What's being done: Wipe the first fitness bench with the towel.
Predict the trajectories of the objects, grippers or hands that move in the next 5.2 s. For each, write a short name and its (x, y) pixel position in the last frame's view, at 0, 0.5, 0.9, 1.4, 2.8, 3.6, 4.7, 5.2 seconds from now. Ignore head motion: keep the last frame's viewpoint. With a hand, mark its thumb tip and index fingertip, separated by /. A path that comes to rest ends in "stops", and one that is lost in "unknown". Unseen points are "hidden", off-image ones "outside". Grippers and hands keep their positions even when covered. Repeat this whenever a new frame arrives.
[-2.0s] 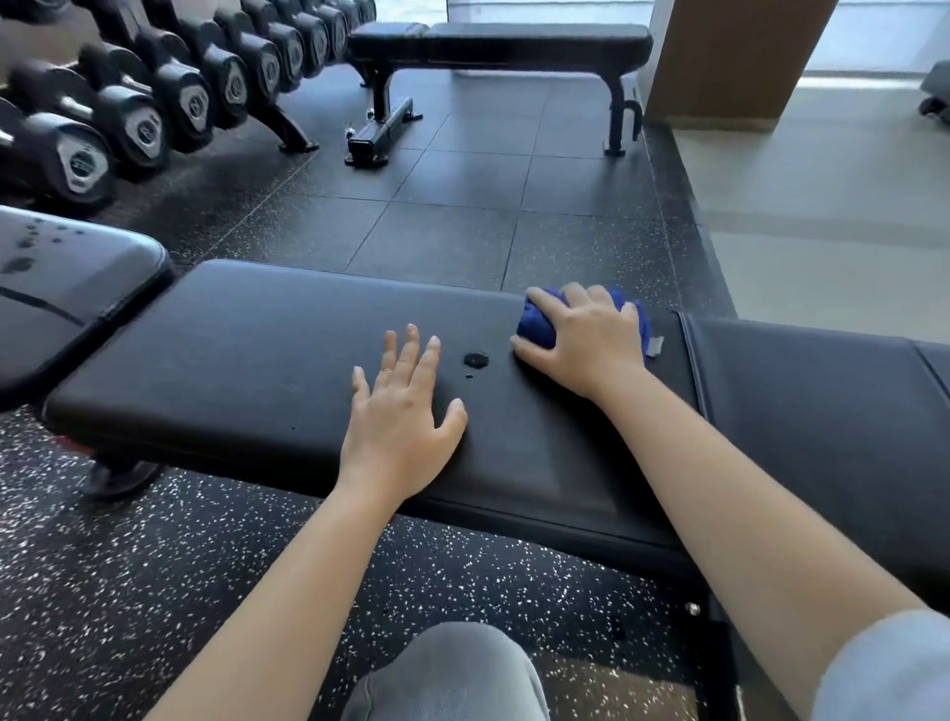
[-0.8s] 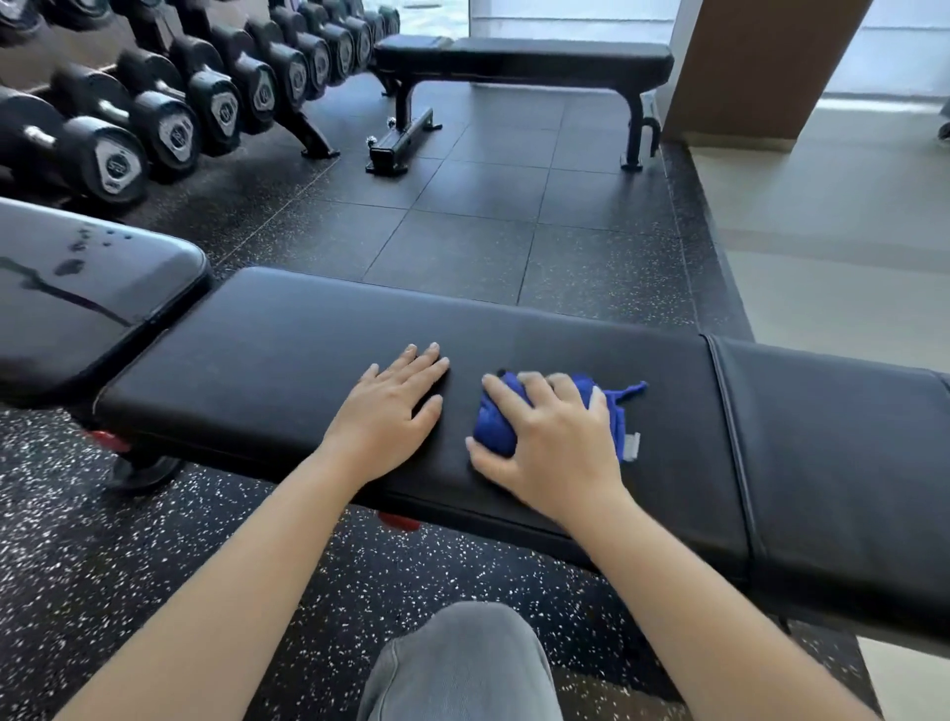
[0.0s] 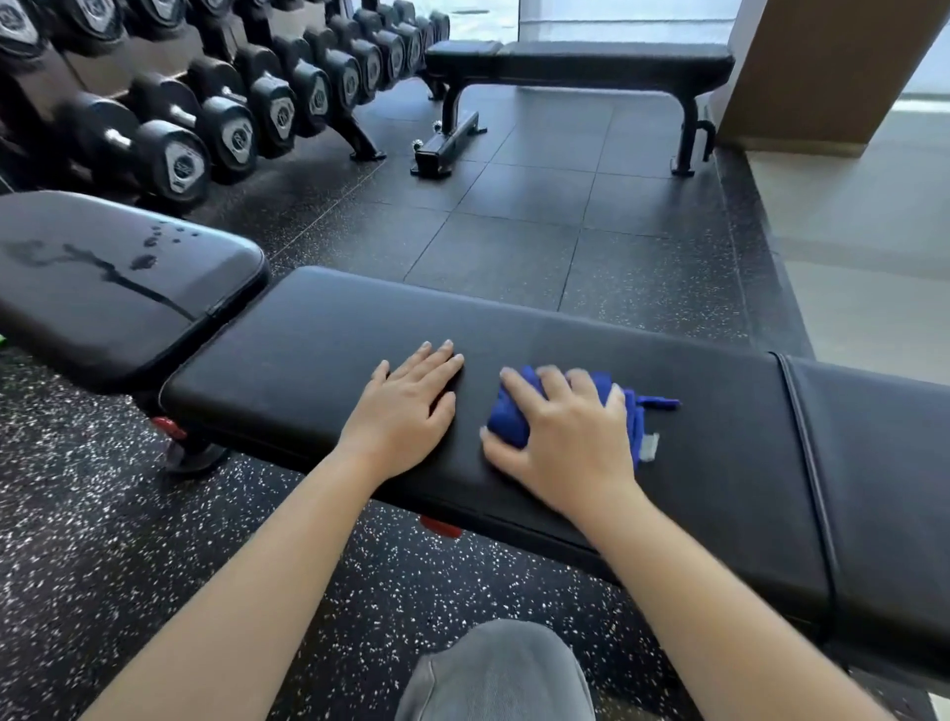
blue towel: (564, 413) (531, 415) (518, 380) (507, 312) (471, 416) (406, 411) (411, 329) (375, 371)
left hand: (453, 386)/(461, 346) (444, 392)/(456, 352) (409, 356)/(420, 318) (393, 342)/(387, 314) (392, 350)/(392, 319) (324, 336)/(364, 309) (322, 333)/(360, 307) (315, 335)/(350, 312)
right hand: (488, 425)/(515, 385) (455, 425)/(486, 387) (442, 385)/(471, 335) (442, 325)/(461, 279) (396, 416)/(433, 372) (337, 406)/(382, 373) (350, 335)/(386, 305) (312, 378)/(350, 342)

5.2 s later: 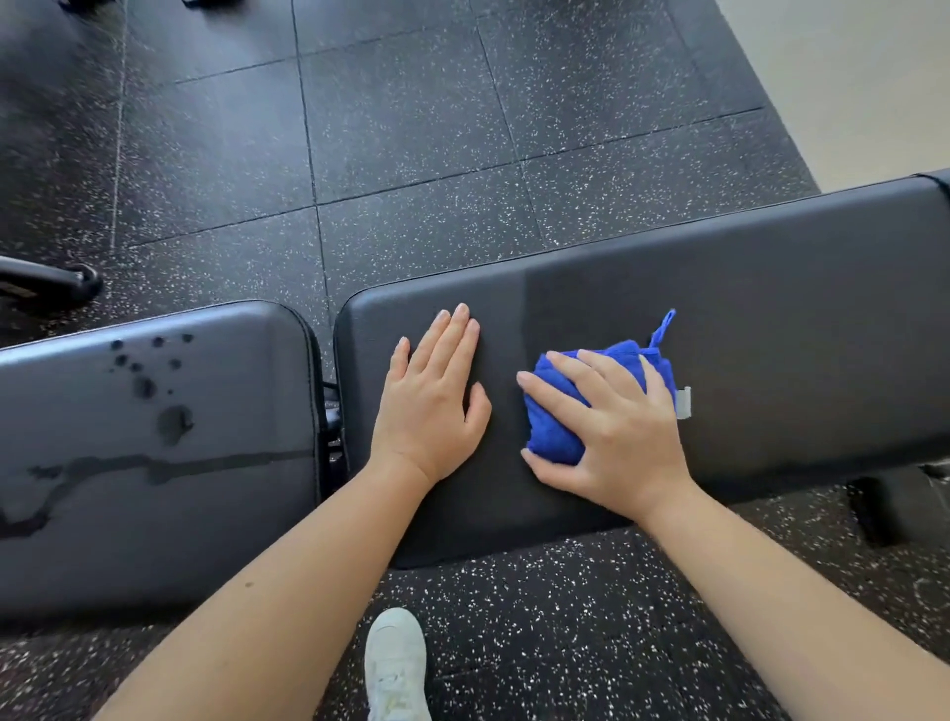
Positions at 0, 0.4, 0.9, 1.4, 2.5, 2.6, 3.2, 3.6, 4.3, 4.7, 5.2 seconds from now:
blue towel: (600, 400) (592, 398) (534, 379) (497, 287) (497, 441) (501, 467) (453, 384) (423, 401) (401, 454) (384, 325) (426, 517)
left hand: (475, 385)/(471, 328) (429, 483)/(425, 405) (428, 487)/(422, 407) (424, 486)/(414, 407) (396, 476)/(379, 397) (397, 478)/(377, 397) (386, 492)/(364, 409) (295, 532)/(282, 462) (279, 518)/(251, 450) (279, 518)/(253, 447) (273, 538)/(245, 449)
right hand: (526, 440)/(526, 374) (516, 435)/(509, 371) (465, 429)/(465, 358) (422, 328)/(430, 271) (424, 487)/(424, 411) (428, 515)/(423, 442) (373, 430)/(379, 349) (344, 441)/(349, 373) (334, 502)/(335, 435) (319, 368)/(317, 307) (372, 556)/(359, 499)

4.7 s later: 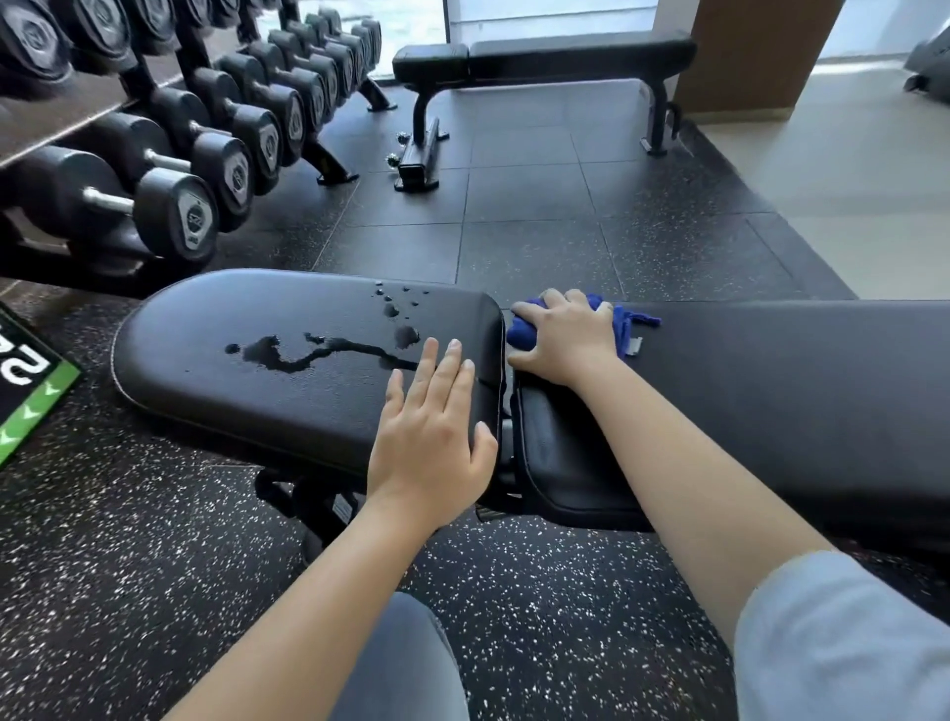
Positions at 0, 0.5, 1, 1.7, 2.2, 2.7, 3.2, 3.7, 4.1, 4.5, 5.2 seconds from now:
blue towel: (567, 326) (597, 474) (696, 474) outside outside outside outside outside outside outside outside
left hand: (480, 422)/(462, 372) (484, 422)/(464, 364) (562, 446)/(547, 378) (854, 498)/(830, 426) (847, 521)/(821, 429) (837, 547)/(855, 429) outside outside outside outside outside
right hand: (507, 348)/(514, 307) (533, 508)/(536, 442) (620, 488)/(625, 432) (903, 480)/(895, 434) (901, 474)/(897, 423) (904, 458)/(916, 417) outside outside outside outside outside

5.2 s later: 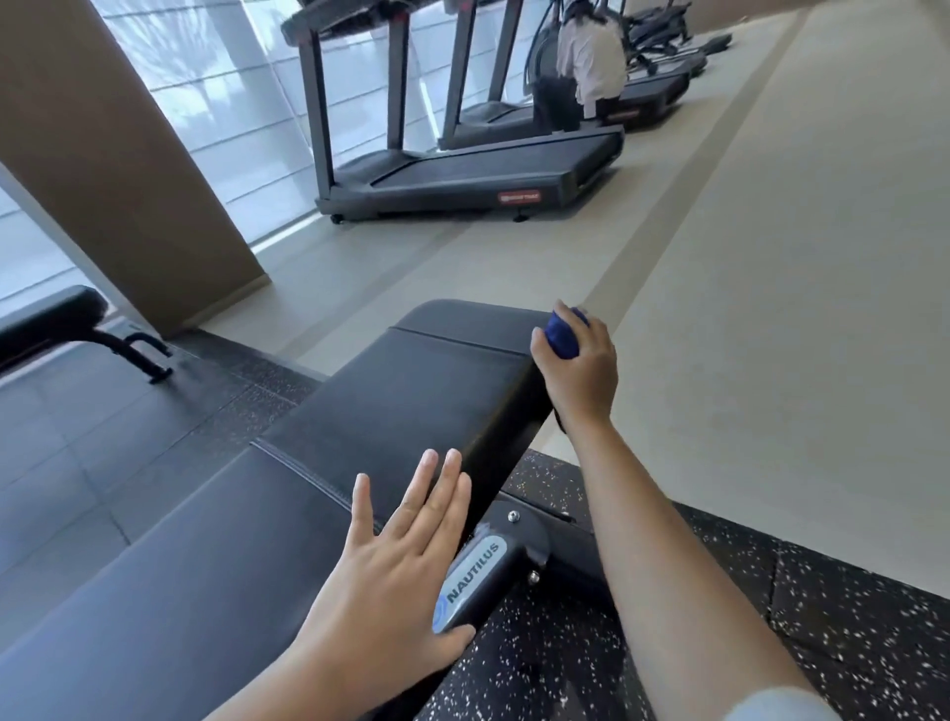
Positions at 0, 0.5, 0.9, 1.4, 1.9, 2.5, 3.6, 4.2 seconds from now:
blue towel: (568, 334) (540, 386) (557, 360) (452, 495) (390, 549) (335, 645) outside outside
left hand: (469, 635)/(455, 483) (466, 631)/(455, 483) (466, 621)/(453, 475) (436, 614)/(367, 461) outside/(226, 672) outside outside outside
right hand: (535, 329)/(548, 307) (508, 383)/(526, 354) (522, 360)/(533, 331) (395, 498)/(430, 444) (328, 563)/(355, 506) (269, 658)/(312, 584) outside outside

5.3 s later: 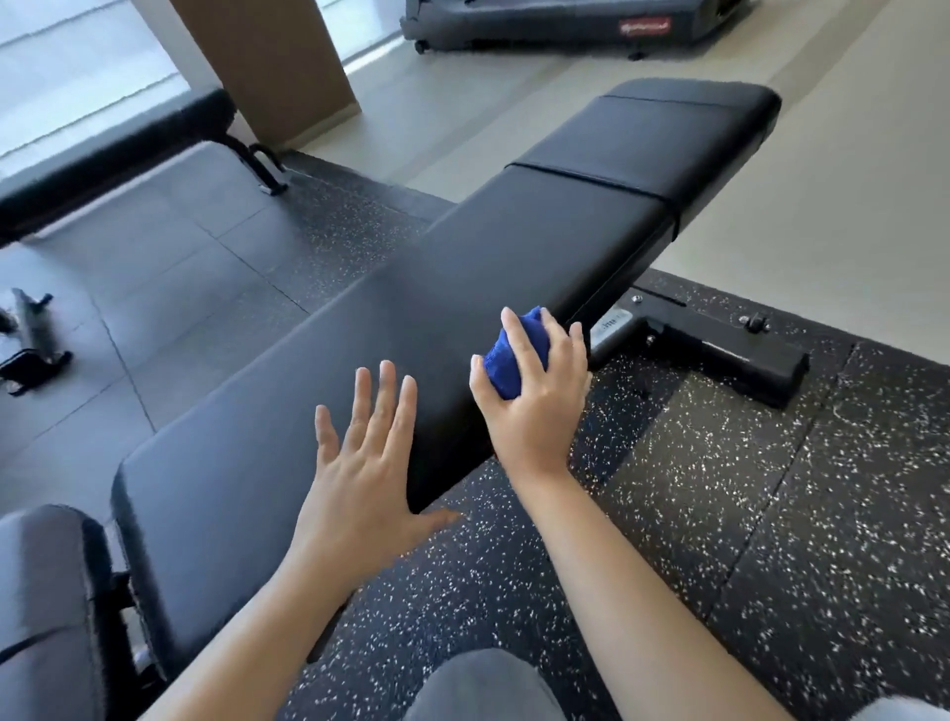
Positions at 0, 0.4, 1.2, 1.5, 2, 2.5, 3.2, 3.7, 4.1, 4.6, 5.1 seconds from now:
blue towel: (525, 354) (520, 355) (467, 403) (448, 430) (383, 506) (391, 487) (301, 584) (213, 666) outside outside outside
left hand: (451, 521)/(408, 377) (446, 503)/(420, 377) (392, 547)/(342, 421) (367, 587)/(323, 457) (297, 602)/(287, 483) (250, 636)/(220, 527) outside/(21, 633) outside outside outside outside
right hand: (481, 349)/(506, 313) (474, 355)/(499, 319) (417, 403)/(445, 364) (405, 426)/(434, 384) (306, 515)/(346, 456) (328, 496)/(373, 442) (216, 587)/(269, 525) (91, 689)/(168, 597) outside outside outside

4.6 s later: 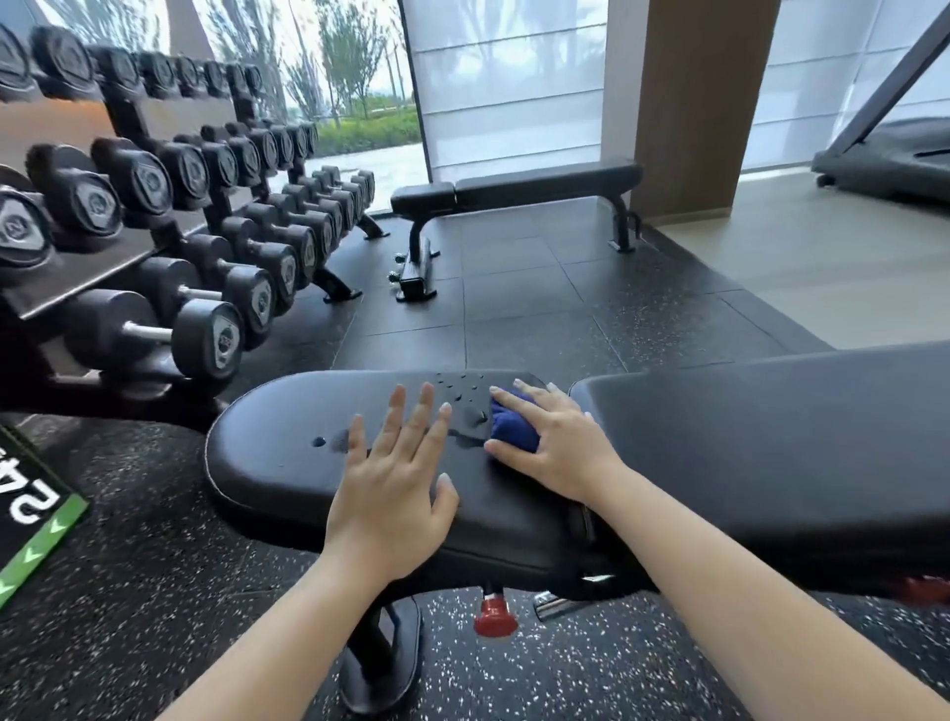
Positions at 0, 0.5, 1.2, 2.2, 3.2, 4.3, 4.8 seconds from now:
blue towel: (522, 421) (530, 445) (538, 432) (503, 383) (478, 473) (374, 369) (346, 444)
left hand: (440, 477)/(438, 415) (451, 474)/(444, 417) (451, 473)/(441, 421) (450, 469)/(437, 400) (360, 468)/(355, 397) (235, 450)/(219, 376) (246, 446)/(237, 386)
right hand: (485, 440)/(492, 380) (491, 473)/(486, 400) (492, 448)/(494, 389) (463, 399)/(469, 360) (424, 512)/(414, 449) (327, 389)/(333, 347) (284, 482)/(293, 427)

